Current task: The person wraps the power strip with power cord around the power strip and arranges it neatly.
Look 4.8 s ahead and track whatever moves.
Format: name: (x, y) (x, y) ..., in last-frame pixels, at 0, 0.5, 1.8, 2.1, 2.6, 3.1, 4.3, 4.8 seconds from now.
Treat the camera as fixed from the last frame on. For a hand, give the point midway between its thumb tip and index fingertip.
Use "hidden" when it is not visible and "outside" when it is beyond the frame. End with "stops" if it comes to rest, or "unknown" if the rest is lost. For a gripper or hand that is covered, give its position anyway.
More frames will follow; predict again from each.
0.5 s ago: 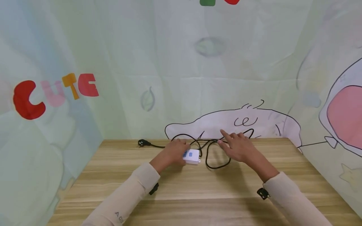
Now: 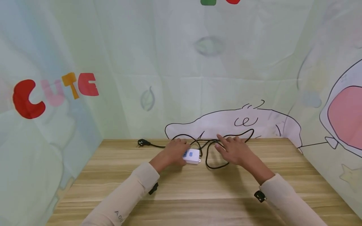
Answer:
white power strip with black cord: (188, 156) (190, 152) (194, 150) (195, 149) (194, 144) (194, 141) (197, 139) (200, 137)
left hand: (181, 154) (184, 152) (190, 150) (191, 149) (190, 144) (191, 141) (193, 140) (196, 136)
right hand: (209, 140) (207, 142) (200, 140) (198, 139) (197, 132) (194, 135) (198, 125) unknown

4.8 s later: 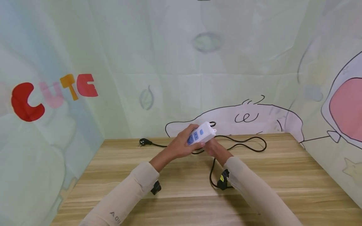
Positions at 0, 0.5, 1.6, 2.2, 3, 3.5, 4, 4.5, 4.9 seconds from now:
white power strip with black cord: (199, 135) (200, 129) (184, 129) (182, 139) (184, 146) (186, 145) (188, 141) (188, 132) (184, 129)
left hand: (195, 134) (195, 128) (176, 129) (174, 138) (177, 146) (177, 145) (181, 143) (182, 136) (176, 131)

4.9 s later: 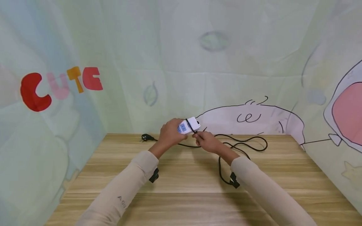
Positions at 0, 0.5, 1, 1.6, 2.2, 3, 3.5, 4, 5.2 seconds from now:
white power strip with black cord: (187, 127) (182, 124) (174, 120) (174, 125) (183, 141) (191, 138) (193, 128) (193, 119) (186, 110)
left hand: (178, 129) (173, 126) (165, 123) (165, 127) (174, 140) (183, 136) (187, 129) (186, 120) (177, 111)
right hand: (188, 137) (191, 139) (198, 143) (194, 144) (191, 127) (189, 121) (186, 121) unknown

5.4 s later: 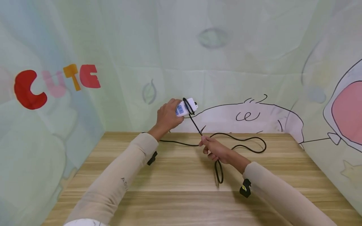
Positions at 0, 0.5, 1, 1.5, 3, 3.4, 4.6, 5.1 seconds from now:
white power strip with black cord: (184, 109) (183, 111) (184, 120) (188, 129) (200, 130) (203, 124) (192, 123) (190, 121)
left hand: (175, 109) (175, 111) (174, 120) (178, 128) (193, 130) (195, 123) (183, 123) (180, 120)
right hand: (194, 140) (186, 148) (185, 151) (188, 141) (193, 123) (196, 129) (188, 140) (187, 143)

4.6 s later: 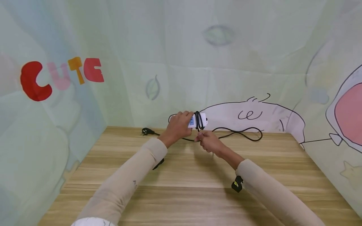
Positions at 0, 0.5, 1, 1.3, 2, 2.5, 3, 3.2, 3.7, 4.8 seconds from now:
white power strip with black cord: (195, 121) (193, 118) (192, 116) (191, 116) (188, 120) (190, 126) (192, 130) (193, 132) (195, 135) (199, 137)
left hand: (185, 120) (182, 117) (182, 115) (181, 115) (178, 120) (180, 125) (182, 129) (183, 130) (185, 133) (189, 134)
right hand: (190, 137) (189, 140) (190, 146) (190, 146) (194, 149) (197, 141) (196, 131) (195, 128) (193, 125) (196, 121)

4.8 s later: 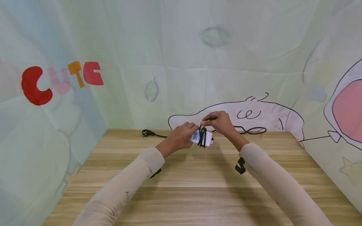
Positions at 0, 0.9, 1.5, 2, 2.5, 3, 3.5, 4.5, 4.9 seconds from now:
white power strip with black cord: (199, 137) (202, 133) (204, 131) (202, 127) (203, 125) (200, 123) (196, 124) (190, 121) (189, 120)
left hand: (189, 135) (193, 133) (194, 131) (193, 128) (193, 126) (191, 126) (186, 128) (180, 125) (178, 124)
right hand: (195, 122) (198, 123) (204, 130) (201, 132) (196, 128) (192, 130) (191, 137) (192, 142) (194, 144)

